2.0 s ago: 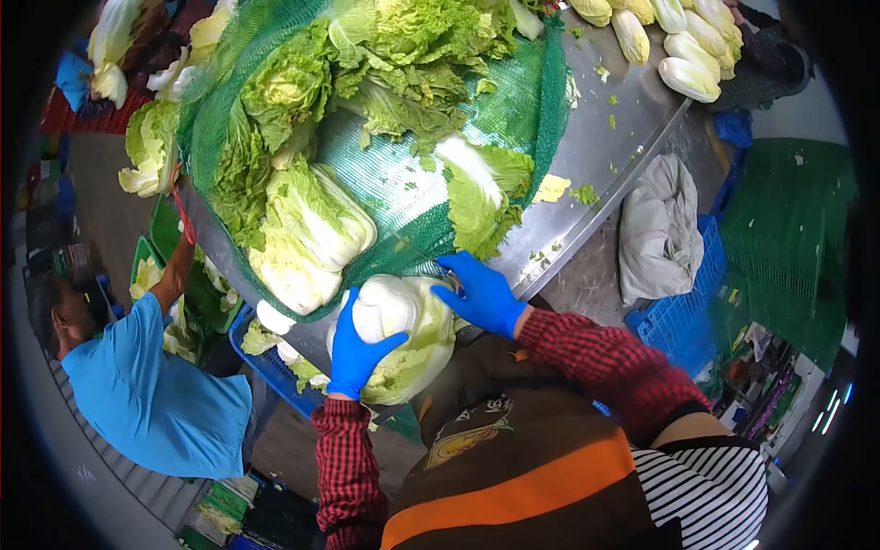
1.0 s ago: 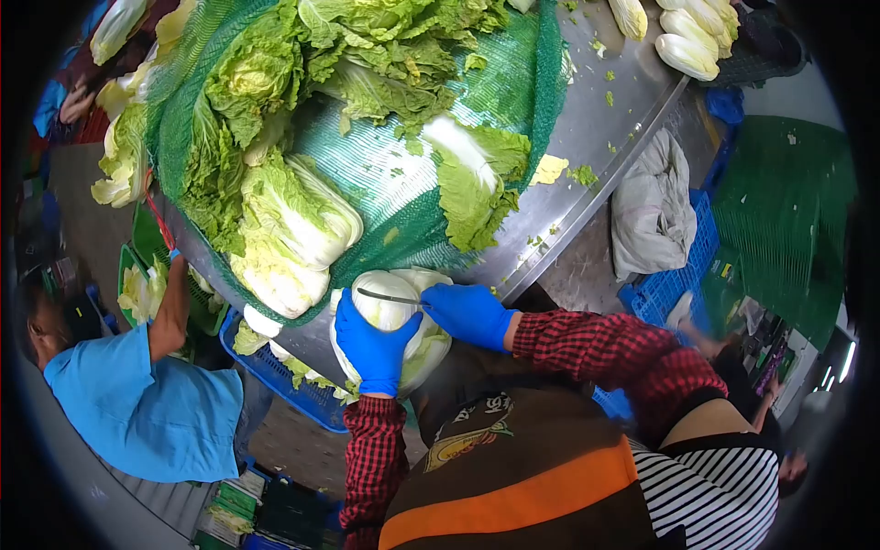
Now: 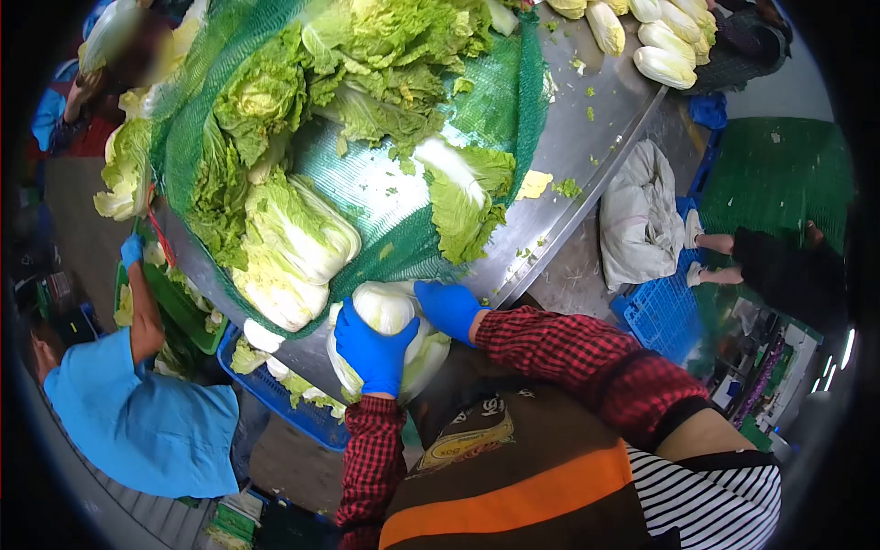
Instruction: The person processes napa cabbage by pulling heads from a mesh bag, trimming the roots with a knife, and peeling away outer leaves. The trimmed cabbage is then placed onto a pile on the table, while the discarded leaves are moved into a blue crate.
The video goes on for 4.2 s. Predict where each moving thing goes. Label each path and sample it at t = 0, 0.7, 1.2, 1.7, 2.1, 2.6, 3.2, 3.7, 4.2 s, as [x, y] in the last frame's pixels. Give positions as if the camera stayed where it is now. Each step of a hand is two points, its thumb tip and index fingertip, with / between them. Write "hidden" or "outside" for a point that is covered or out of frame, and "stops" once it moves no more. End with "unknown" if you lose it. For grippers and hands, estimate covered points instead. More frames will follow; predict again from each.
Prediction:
pale napa cabbage head: [388, 330] [392, 341] [357, 379] [389, 379] [401, 356] [391, 384] [390, 372] [364, 369] [349, 381]
curved knife: hidden hidden [406, 290] [375, 341] [391, 300] [399, 345] [410, 333] [398, 344] [385, 356]
left hand: [414, 322]/[354, 298] [416, 331]/[361, 303] [397, 401]/[314, 361] [360, 383]/[346, 363] [332, 343]/[325, 331] [383, 383]/[350, 368] [377, 398]/[373, 364] [358, 404]/[365, 371] [384, 406]/[349, 371]
right hand: [425, 304]/[423, 292] [421, 305]/[423, 297] [416, 345]/[412, 321] [380, 380]/[385, 341] [401, 336]/[402, 313] [393, 376]/[407, 344] [418, 365]/[409, 346] [426, 321]/[428, 291] [390, 392]/[394, 367]

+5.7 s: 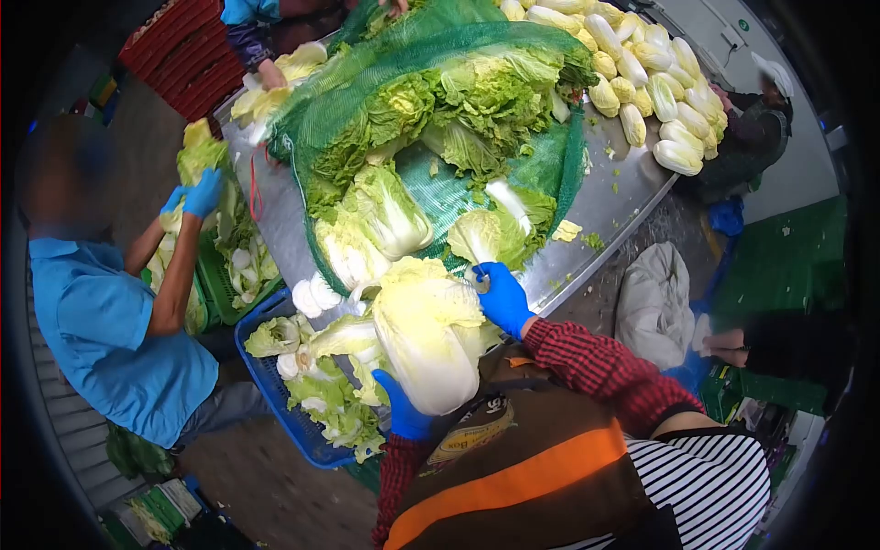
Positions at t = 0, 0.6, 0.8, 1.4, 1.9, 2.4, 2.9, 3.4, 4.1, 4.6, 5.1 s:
pale napa cabbage head: [426, 334] [413, 321] [407, 323] [400, 337] [398, 350] [400, 327] [402, 341] [399, 335] [400, 334] [400, 344] [400, 334]
curved knife: [467, 279] [454, 314] [446, 304] [444, 317] [439, 299] [430, 301] [447, 294] [469, 341] [430, 297] [445, 313] [441, 303]
left hand: [380, 366]/[414, 342] [429, 348]/[392, 321] [417, 351]/[384, 327] [389, 364]/[387, 335] [384, 369]/[388, 346] [377, 354]/[378, 329] [422, 368]/[395, 344] [395, 379]/[379, 335] [416, 362]/[382, 330] [400, 372]/[387, 346] [367, 365]/[386, 338]
right hand: [471, 293]/[476, 279] [443, 342]/[446, 337] [441, 330]/[440, 319] [435, 344]/[443, 324] [446, 327]/[453, 316] [426, 335]/[429, 334] [450, 328]/[458, 327] [433, 316]/[424, 324] [433, 344]/[430, 328] [440, 336]/[444, 322] [435, 336]/[441, 339]

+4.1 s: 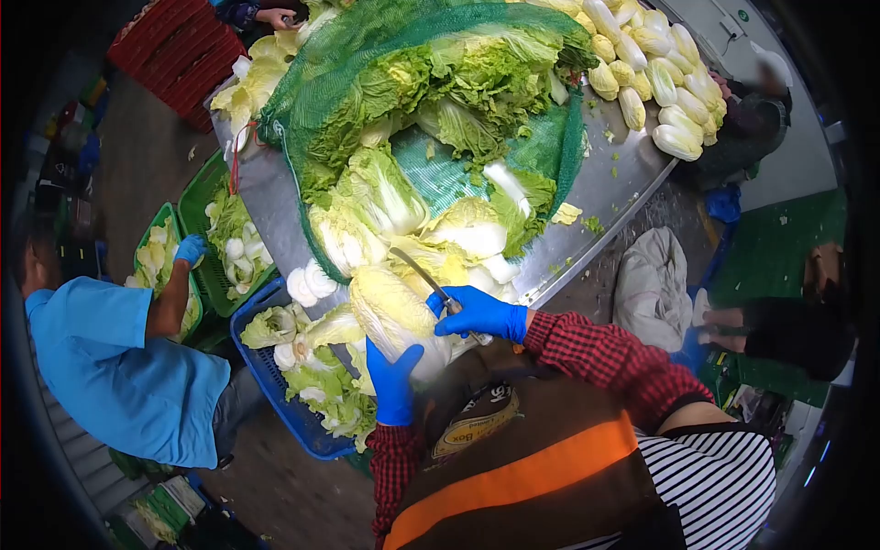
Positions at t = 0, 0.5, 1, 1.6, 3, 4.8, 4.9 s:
pale napa cabbage head: [399, 320] [399, 331] [399, 321] [410, 343] [352, 338] hidden hidden
curved knife: [429, 282] [444, 299] [441, 287] [444, 255] [452, 276] hidden hidden
left hand: [416, 350]/[380, 317] [400, 361]/[385, 333] [365, 354]/[384, 325] [390, 377]/[396, 338] [321, 358]/[342, 314] [562, 132]/[557, 135] [561, 136]/[556, 139]
right hand: [433, 330]/[429, 314] [440, 322]/[444, 308] [436, 322]/[441, 325] [430, 267]/[439, 253] [453, 302]/[459, 289] [658, 36]/[653, 28] [660, 36]/[659, 29]

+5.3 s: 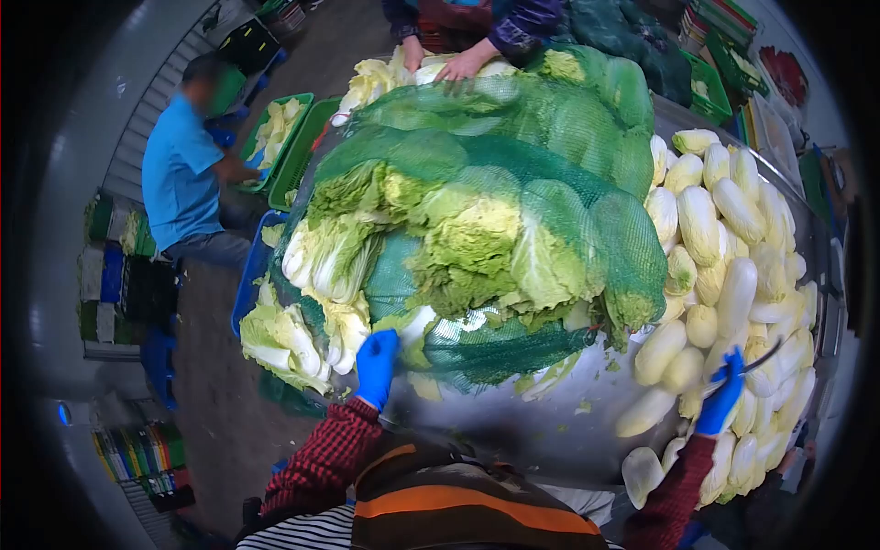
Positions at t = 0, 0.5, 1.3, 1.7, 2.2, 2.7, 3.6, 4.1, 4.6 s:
curved knife: [753, 363] [549, 434] [405, 354] [339, 289] [306, 296] [274, 303] [411, 390] [437, 399] [406, 408]
leafy green napa cabbage head: [346, 264] [354, 251] [282, 249] [231, 307] [219, 358] [240, 348] [357, 391] [375, 386] [356, 381]
bunch of loose cabbage leaves: [296, 341] [296, 341] [296, 341] [303, 334] [276, 338] [291, 344] stops
left hand: [391, 337]/[393, 335] [376, 278]/[328, 245] [247, 262]/[269, 252] [206, 345]/[216, 330] [196, 381]/[205, 369] [215, 371]/[228, 358] [343, 423]/[343, 383] [363, 421]/[361, 378] [343, 411]/[351, 359]
right hand: [733, 360]/[734, 348] [563, 409]/[563, 399] [385, 354]/[405, 341] [318, 314]/[349, 301] [287, 336]/[294, 322] [262, 327]/[275, 317] [385, 393]/[399, 386] [416, 400]/[420, 397] [387, 407]/[400, 403]

